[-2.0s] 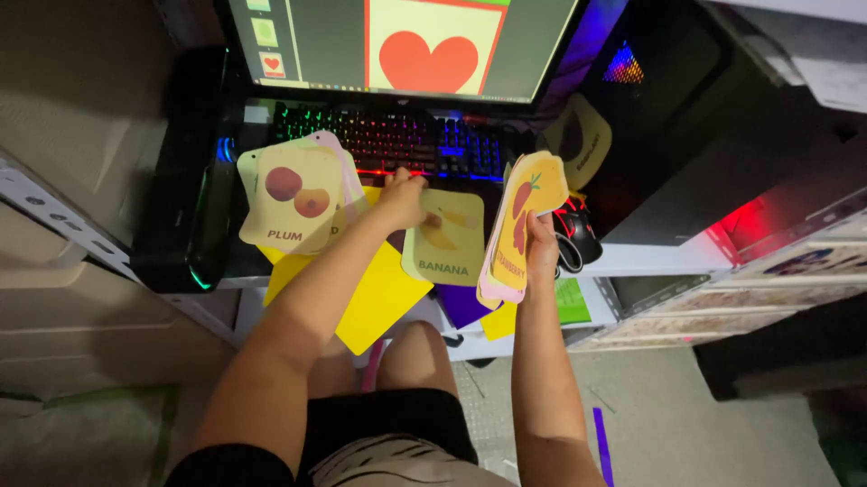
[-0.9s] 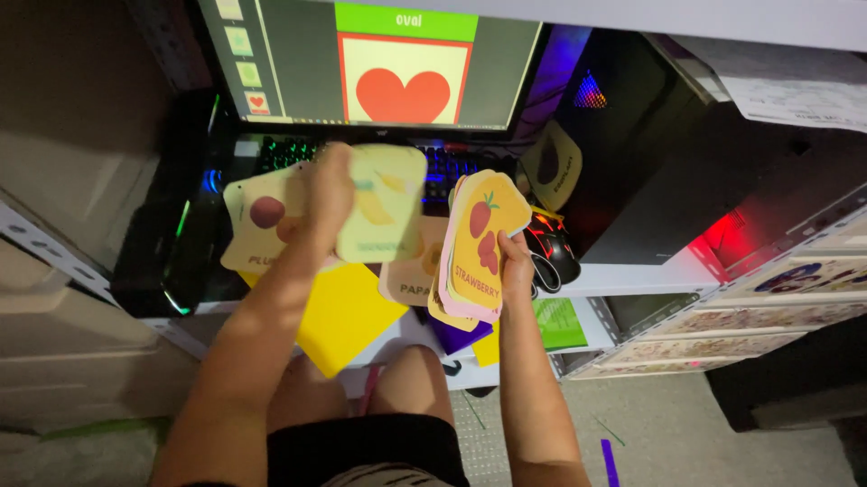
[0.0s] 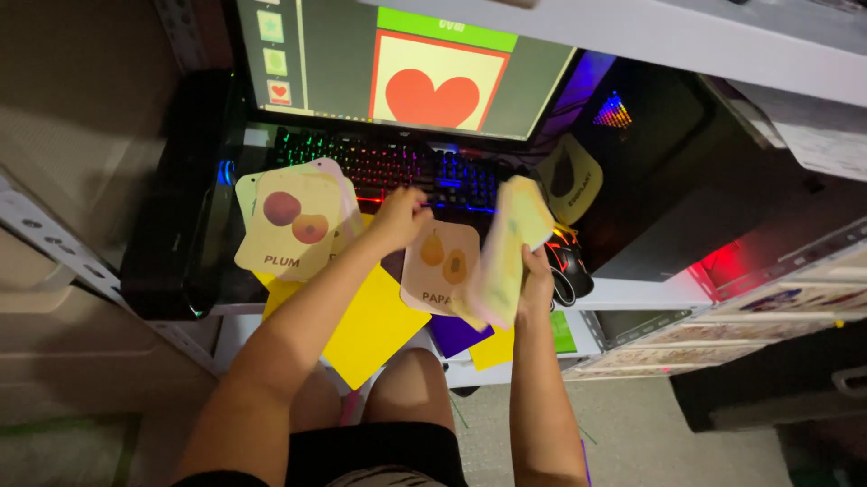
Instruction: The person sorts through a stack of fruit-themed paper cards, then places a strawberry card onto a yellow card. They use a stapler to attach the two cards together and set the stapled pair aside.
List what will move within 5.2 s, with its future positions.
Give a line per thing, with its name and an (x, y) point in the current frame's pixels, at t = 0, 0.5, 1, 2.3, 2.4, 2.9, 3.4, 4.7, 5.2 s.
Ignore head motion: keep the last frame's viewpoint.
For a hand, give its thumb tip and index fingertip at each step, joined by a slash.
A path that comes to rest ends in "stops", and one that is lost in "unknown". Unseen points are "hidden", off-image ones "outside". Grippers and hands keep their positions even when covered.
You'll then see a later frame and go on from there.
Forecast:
stack of fruit flashcards: (507, 254) (529, 255) (492, 252) (526, 260) (527, 258) (526, 262) (477, 262) (527, 257) (523, 256)
green banana card: (512, 252) (534, 243) (498, 251) hidden hidden hidden hidden hidden hidden
pink papaya card: (440, 268) (443, 268) (421, 192) (530, 255) (529, 254) (530, 257) (474, 260) (532, 252) (528, 252)
pink date card: hidden hidden (428, 278) (443, 271) (442, 270) (442, 268) (425, 255) (299, 236) (299, 236)
left hand: (431, 213)/(425, 199) (425, 241)/(423, 223) (384, 151)/(387, 144) (425, 242)/(423, 220) (422, 239)/(423, 219) (419, 225)/(420, 222) (429, 202)/(429, 200) (403, 231)/(396, 213) (430, 256)/(422, 218)

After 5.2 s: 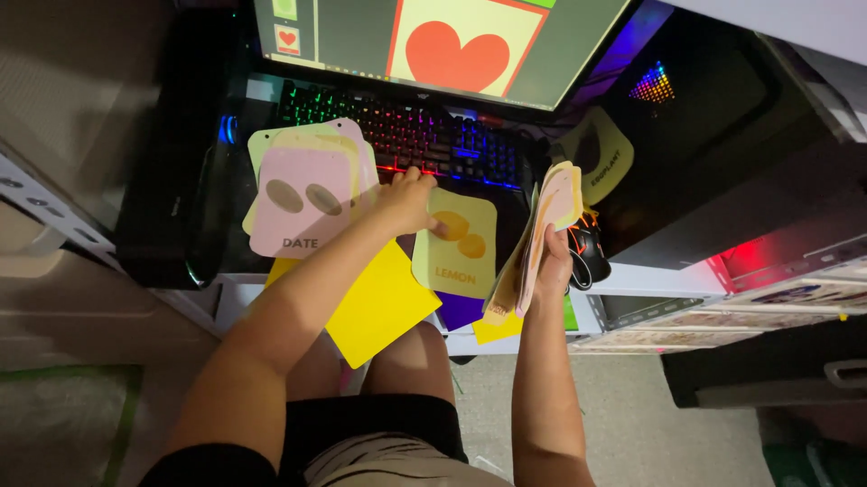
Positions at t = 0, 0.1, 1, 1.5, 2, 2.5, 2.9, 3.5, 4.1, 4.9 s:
stack of fruit flashcards: (539, 235) (538, 236) (538, 238) (524, 236) (520, 243) (536, 235) (535, 236) (535, 236) (535, 236) (518, 239)
pink papaya card: (546, 233) (545, 232) (545, 235) (526, 238) (518, 243) (540, 235) (540, 237) (541, 236) (541, 234) (515, 241)
yellow-green lemon card: (455, 243) (454, 244) (456, 240) (458, 218) (510, 193) (513, 241) (514, 244) (514, 245) (513, 244) hidden
tan blackberry card: hidden hidden hidden (457, 261) (457, 261) (457, 261) (471, 241) (473, 244) (467, 247) (508, 200)
left hand: (440, 231)/(434, 188) (435, 224)/(434, 190) (432, 218)/(433, 187) (442, 174)/(441, 169) (512, 206)/(513, 206) (444, 223)/(434, 191) (442, 225)/(431, 184) (443, 223)/(437, 186) (441, 223)/(443, 178) (507, 188)/(499, 202)

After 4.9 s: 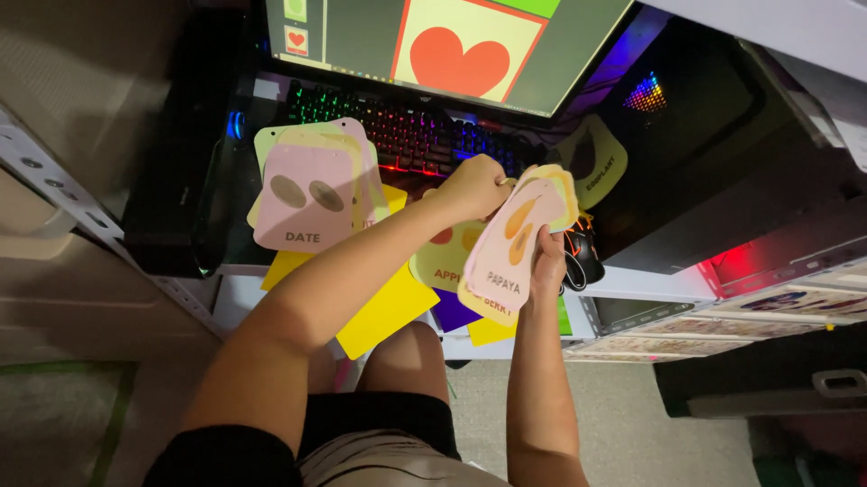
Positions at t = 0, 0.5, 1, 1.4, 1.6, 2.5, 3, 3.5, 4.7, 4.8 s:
stack of fruit flashcards: (516, 242) (526, 237) (541, 235) (538, 235) (538, 236) (513, 242) (494, 242) (514, 206) (474, 225) (473, 232)
pink papaya card: (513, 243) (526, 241) (547, 234) (543, 234) (544, 235) (511, 242) hidden hidden hidden hidden
green apple card: (446, 249) (446, 249) (446, 249) (454, 239) (455, 239) (459, 170) (501, 240) (520, 209) (481, 227) (480, 234)
left hand: (507, 191)/(498, 205) (478, 192)/(472, 192) (446, 229)/(435, 183) (449, 237)/(441, 184) (448, 234)/(448, 186) (419, 123)/(444, 111) (500, 192)/(491, 174) (475, 228)/(460, 205) (450, 225)/(438, 190) (446, 223)/(434, 191)
right hand: (544, 223)/(550, 207) (541, 224)/(550, 210) (544, 226)/(550, 212) (542, 224)/(551, 210) (543, 224)/(551, 209) (537, 225)/(543, 211) (541, 221)/(553, 212) (545, 209)/(568, 202) (539, 220)/(531, 218) (546, 216)/(532, 215)

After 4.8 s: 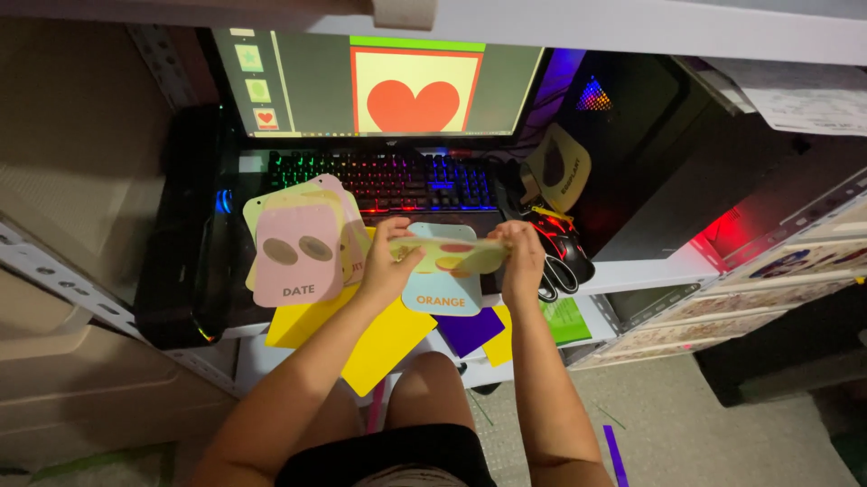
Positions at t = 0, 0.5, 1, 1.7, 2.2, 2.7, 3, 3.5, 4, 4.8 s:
stack of fruit flashcards: (448, 253) (446, 243) (529, 211) (506, 216) (513, 215) (510, 216) (501, 226) (492, 226) (505, 221) (504, 224)
green apple card: (448, 254) (446, 245) (529, 211) (506, 216) (513, 215) (510, 216) (505, 228) (524, 209) hidden hidden
blue orange-fruit card: (442, 275) (442, 275) (442, 275) (436, 265) (434, 261) (378, 161) (434, 214) (483, 224) (495, 218) (499, 225)
left hand: (422, 250)/(405, 222) (415, 235)/(406, 229) (439, 226)/(428, 197) (432, 264)/(420, 224) (430, 261)/(422, 215) (332, 126)/(334, 133) (419, 172)/(415, 169) (435, 195)/(427, 188) (429, 265)/(417, 224) (407, 241)/(409, 213)
right hand: (512, 225)/(499, 226) (533, 218)/(500, 217) (526, 217)/(524, 210) (507, 225)/(508, 213) (514, 228)/(516, 216) (516, 231)/(516, 215) (510, 231)/(508, 224) (506, 231)/(505, 224) (511, 225)/(509, 218) (512, 227)/(512, 217)

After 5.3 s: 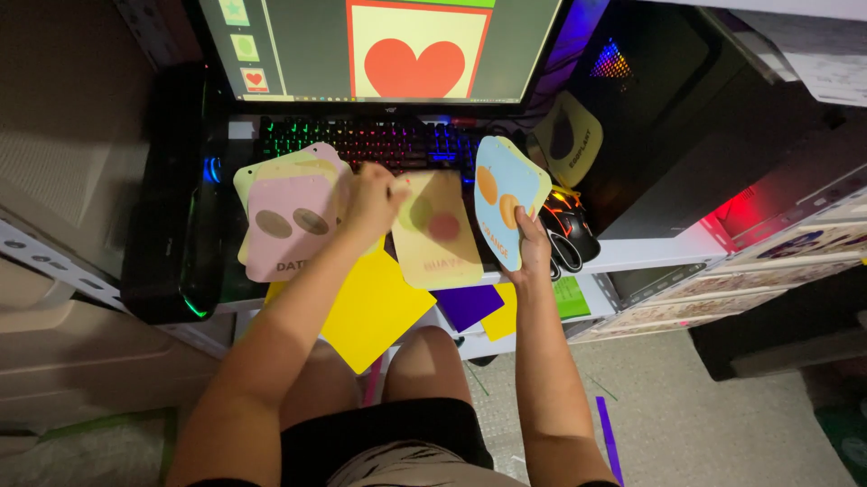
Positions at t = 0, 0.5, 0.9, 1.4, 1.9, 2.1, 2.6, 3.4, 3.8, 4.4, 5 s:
stack of fruit flashcards: (508, 199) (496, 205) (475, 217) (501, 206) (496, 224) (447, 306) (427, 337) (416, 345) (449, 341) (406, 373) (427, 353)
blue orange-fruit card: (504, 202) (491, 209) (500, 173) (516, 173) (518, 186) (466, 257) (433, 296) (409, 349) (441, 344) (396, 380) (274, 343)
peach guava card: (435, 225) (415, 148) (460, 220) (492, 210) (486, 236) (430, 324) (414, 371) (295, 358) (310, 330) (320, 314) (235, 267)
green cherry card: hidden (429, 252) (429, 252) (442, 237) (339, 199) (323, 353) (351, 377) (247, 393) (260, 362) (309, 381) (206, 404)
left hand: (406, 192)/(397, 186) (361, 133)/(359, 135) (444, 180)/(435, 170) (403, 220)/(395, 193) (298, 181)/(291, 205) (326, 317)/(328, 306) (322, 334)/(323, 329) (230, 339)/(228, 344) (235, 333)/(183, 301) (345, 353)/(329, 343) (208, 342)/(190, 335)
right hand: (517, 205)/(517, 193) (511, 210)/(512, 200) (500, 209)/(501, 201) (511, 208)/(514, 199) (511, 226)/(521, 212) (468, 302)/(477, 298) (438, 340)/(446, 328) (447, 336)/(449, 333) (471, 334)/(476, 327) (435, 357)/(440, 350) (462, 341)/(459, 332)

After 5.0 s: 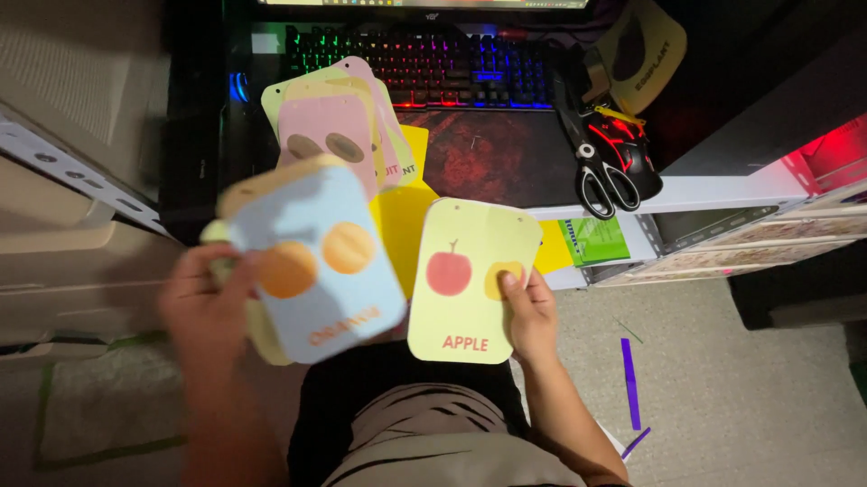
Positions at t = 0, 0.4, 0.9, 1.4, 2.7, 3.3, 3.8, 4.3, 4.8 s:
stack of fruit flashcards: (470, 281) (460, 303) (448, 314) (446, 314) (445, 323) stops
green apple card: (470, 281) (460, 305) (448, 317) (446, 317) (445, 326) (445, 324) (445, 325) (443, 325) (455, 323)
blue orange-fruit card: (317, 264) (380, 275) (411, 240) (402, 242) (382, 280) (381, 280) (381, 280) (390, 260) (416, 236)
peach guava card: (278, 180) (336, 187) (423, 197) (429, 205) (417, 212) (413, 211) (413, 212) (417, 215) (429, 208)
green cherry card: (257, 318) (325, 279) (368, 248) (363, 250) (345, 307) (345, 308) (345, 307) (351, 301) (365, 281)
left hand: (254, 260)/(236, 252) (348, 261)/(357, 244) (396, 270)/(399, 240) (393, 274)/(401, 256) (376, 266)/(392, 258) (379, 268)/(393, 261) (378, 266)/(389, 264) (387, 279)/(391, 269) (416, 317)/(391, 268)
right hand: (507, 271)/(504, 262) (490, 286)/(490, 272) (479, 297)/(474, 279) (478, 297)/(474, 281) (477, 297)/(472, 280) (476, 297)/(470, 279) (477, 297)/(472, 279) (472, 300)/(467, 287) (471, 298)/(504, 247)

